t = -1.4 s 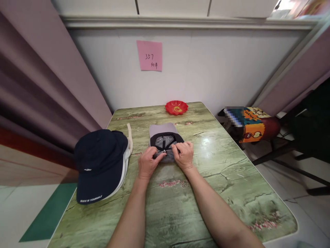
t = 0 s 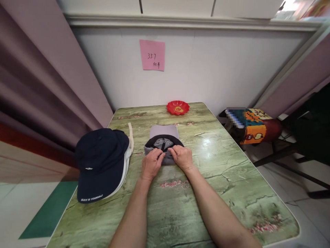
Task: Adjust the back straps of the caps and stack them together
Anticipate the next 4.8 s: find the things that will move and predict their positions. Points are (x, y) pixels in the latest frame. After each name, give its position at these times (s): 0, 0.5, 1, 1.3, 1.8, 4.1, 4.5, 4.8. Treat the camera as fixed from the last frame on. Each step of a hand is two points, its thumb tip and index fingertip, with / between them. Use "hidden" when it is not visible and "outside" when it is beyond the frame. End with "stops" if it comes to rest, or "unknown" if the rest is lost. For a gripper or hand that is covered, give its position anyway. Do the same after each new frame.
gray baseball cap: (164, 143) (164, 144) (164, 143) (163, 144) (163, 145) (184, 184) (224, 136) (220, 142)
left hand: (164, 154)/(164, 158) (161, 156)/(161, 153) (165, 156)/(166, 152) (163, 153)/(162, 151) (164, 155)/(161, 152) unknown
right hand: (169, 149)/(174, 153) (167, 152)/(170, 151) (168, 151)/(167, 151) (167, 152)/(166, 152) (175, 148)/(171, 148) (206, 186)/(202, 178) (240, 132)/(237, 129) (235, 148)/(236, 148)

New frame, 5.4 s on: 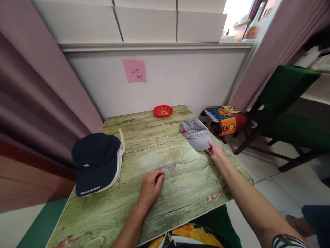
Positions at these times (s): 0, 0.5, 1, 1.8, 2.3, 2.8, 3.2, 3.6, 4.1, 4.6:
navy baseball cap: (95, 163) (95, 163) (95, 163) (95, 163) (95, 163) (98, 163) (93, 154) (127, 137) (156, 126) (154, 147)
left hand: (162, 176)/(165, 175) (163, 177)/(165, 176) (161, 174)/(163, 174) (82, 147)/(77, 150) (87, 145)/(80, 146) (96, 146)/(95, 145) (79, 136)/(72, 133) (110, 117)/(108, 115) (140, 134)/(139, 130) (151, 164)/(153, 160)
right hand: (208, 142)/(211, 142) (215, 146)/(214, 149) (173, 154)/(175, 159) (164, 145)/(165, 151) (164, 146)/(165, 151) (164, 146)/(166, 151) (164, 146)/(166, 151) (161, 151)/(160, 149) (167, 144)/(167, 140) (171, 139)/(173, 131)

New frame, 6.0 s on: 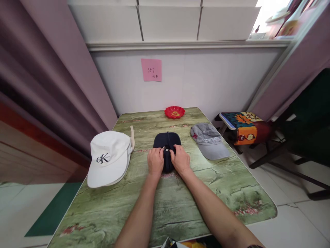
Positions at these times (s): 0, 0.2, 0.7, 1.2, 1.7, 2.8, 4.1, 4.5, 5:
left hand: (163, 150)/(163, 150) (164, 153)/(163, 151) (158, 152)/(159, 152) (154, 149)/(147, 148) (160, 153)/(155, 151) (159, 155)/(160, 151) (167, 156)/(169, 151) (166, 157)/(169, 153) (164, 156)/(167, 154)
right hand: (171, 151)/(174, 146) (171, 153)/(172, 149) (176, 148)/(176, 148) (162, 166)/(156, 162) (176, 153)/(173, 146) (173, 150)/(170, 148) (169, 151)/(169, 154) (169, 152)/(170, 156) (165, 157)/(166, 156)

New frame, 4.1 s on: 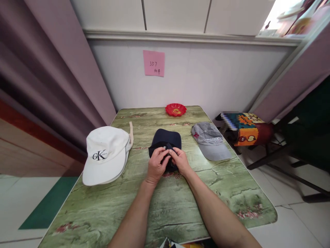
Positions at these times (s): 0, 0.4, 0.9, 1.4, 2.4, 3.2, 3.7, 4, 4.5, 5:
left hand: (167, 156)/(169, 150) (166, 156)/(169, 152) (164, 155)/(167, 153) (168, 157)/(170, 151) (153, 149)/(151, 145) (162, 155)/(161, 150) stops
right hand: (169, 150)/(169, 153) (170, 151)/(170, 155) (165, 157)/(166, 155) (171, 150)/(170, 155) (192, 141)/(189, 143) (166, 153)/(166, 159) (167, 152)/(168, 156) (166, 153)/(168, 157) stops

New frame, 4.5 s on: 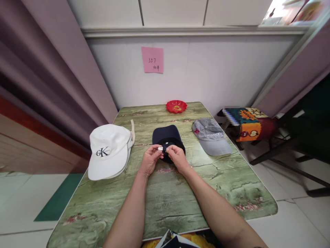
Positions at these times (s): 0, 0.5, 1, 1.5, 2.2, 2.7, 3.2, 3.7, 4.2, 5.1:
left hand: (162, 151)/(161, 147) (162, 152)/(161, 147) (164, 153)/(163, 149) (165, 154)/(164, 150) (164, 154)/(163, 150) (163, 152)/(163, 152) (148, 145)/(148, 147) (150, 146)/(149, 147) (156, 147)/(154, 148) (160, 148)/(163, 141)
right hand: (166, 149)/(167, 153) (165, 151)/(166, 154) (167, 151)/(167, 153) (167, 152)/(168, 154) (168, 152)/(170, 150) (167, 151)/(169, 148) (172, 150)/(173, 153) (175, 146)/(175, 149) (167, 152)/(168, 143) (175, 147)/(175, 143)

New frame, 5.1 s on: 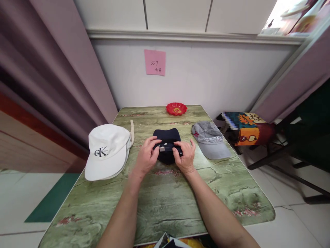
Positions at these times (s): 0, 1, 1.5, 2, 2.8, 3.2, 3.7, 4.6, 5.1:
navy baseball cap: (167, 145) (169, 147) (169, 147) (169, 147) (165, 156) (165, 159) stops
left hand: (160, 149)/(163, 143) (164, 155)/(166, 151) (166, 157)/(166, 153) (165, 151)/(164, 148) (155, 155)/(156, 153) (155, 159)/(156, 156) (156, 163)/(157, 160) (155, 163)/(154, 161) (152, 163)/(152, 162)
right hand: (175, 149)/(174, 145) (172, 151)/(173, 152) (168, 153)/(170, 155) (177, 151)/(176, 149) (171, 172)/(168, 167) (169, 166)/(168, 162) (161, 161)/(160, 160) (170, 157)/(170, 161) (175, 156)/(178, 163)

